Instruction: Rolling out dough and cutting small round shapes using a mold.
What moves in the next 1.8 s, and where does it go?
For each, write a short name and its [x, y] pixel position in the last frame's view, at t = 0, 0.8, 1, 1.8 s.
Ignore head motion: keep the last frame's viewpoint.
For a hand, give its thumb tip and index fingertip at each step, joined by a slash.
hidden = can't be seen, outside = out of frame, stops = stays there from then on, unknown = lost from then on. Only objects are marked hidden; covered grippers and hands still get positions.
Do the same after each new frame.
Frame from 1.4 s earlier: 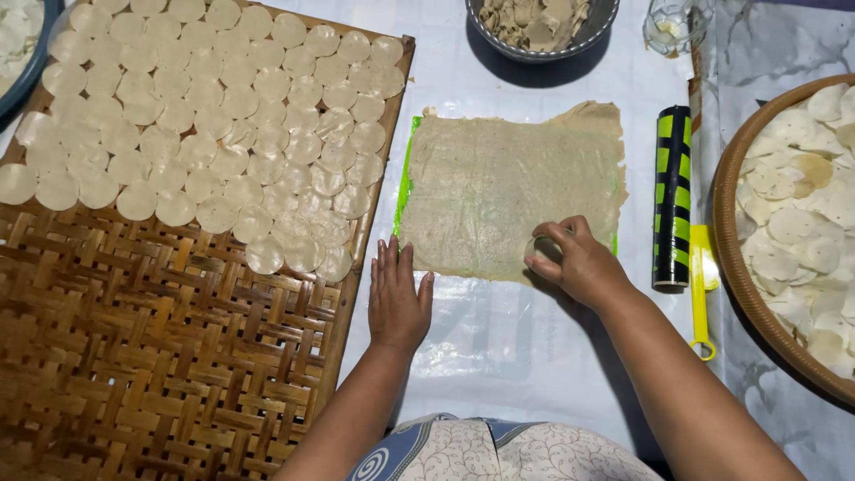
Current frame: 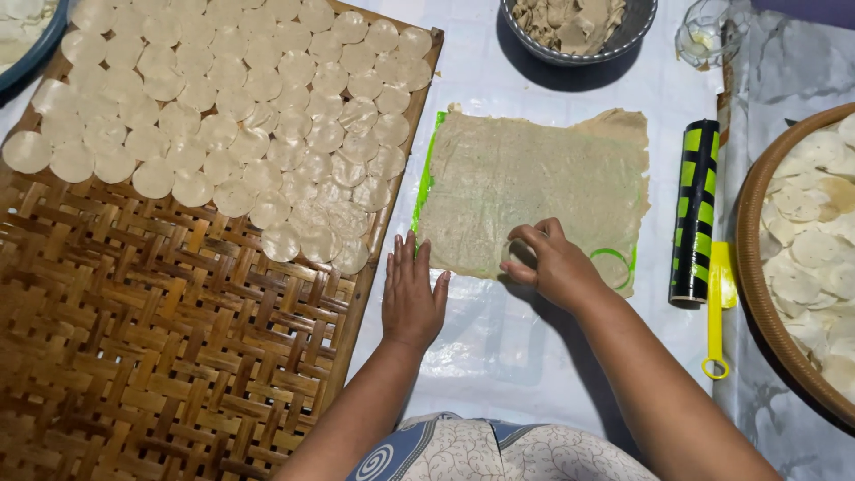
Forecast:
small clear round cutter mold: [522, 255] [498, 258] [489, 258] [483, 245]
left hand: [448, 272]/[428, 245] [448, 272]/[430, 244] [446, 273]/[429, 244] [427, 273]/[425, 243]
right hand: [503, 262]/[513, 242] [497, 276]/[498, 240] [491, 272]/[490, 237] [467, 255]/[476, 236]

